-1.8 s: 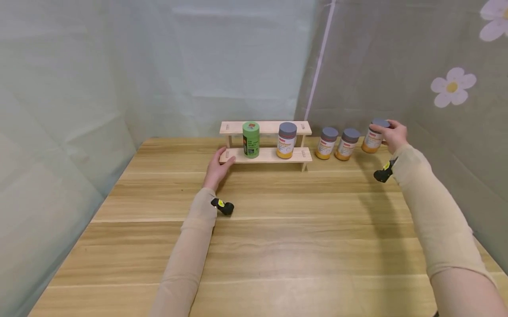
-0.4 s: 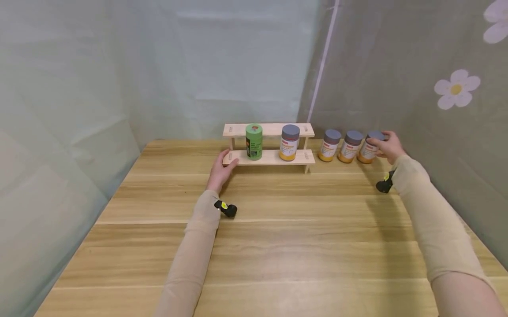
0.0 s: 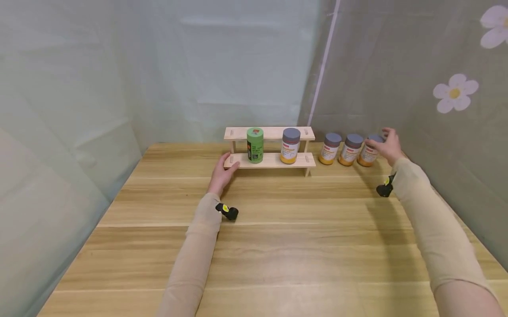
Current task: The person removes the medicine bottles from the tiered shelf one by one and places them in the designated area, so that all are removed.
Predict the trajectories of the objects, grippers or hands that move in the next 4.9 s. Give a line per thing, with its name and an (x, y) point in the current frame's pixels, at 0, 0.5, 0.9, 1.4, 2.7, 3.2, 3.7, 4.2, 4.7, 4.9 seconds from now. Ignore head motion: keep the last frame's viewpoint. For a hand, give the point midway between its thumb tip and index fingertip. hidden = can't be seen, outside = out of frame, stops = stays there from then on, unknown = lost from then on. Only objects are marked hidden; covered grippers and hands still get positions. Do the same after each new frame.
right hand: (369, 132) (366, 122) (353, 122) unknown

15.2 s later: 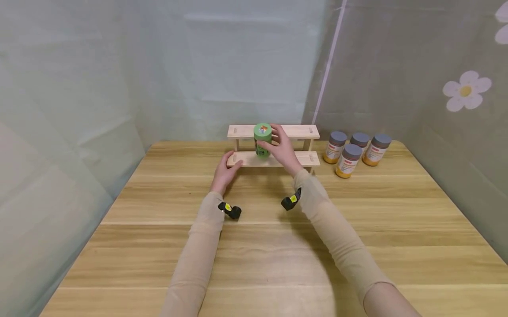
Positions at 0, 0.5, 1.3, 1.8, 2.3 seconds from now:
green medicine bottle: (263, 141) (270, 142) (290, 150) (300, 153) (308, 155)
right hand: (253, 133) (260, 134) (281, 142) (292, 142) (301, 144)

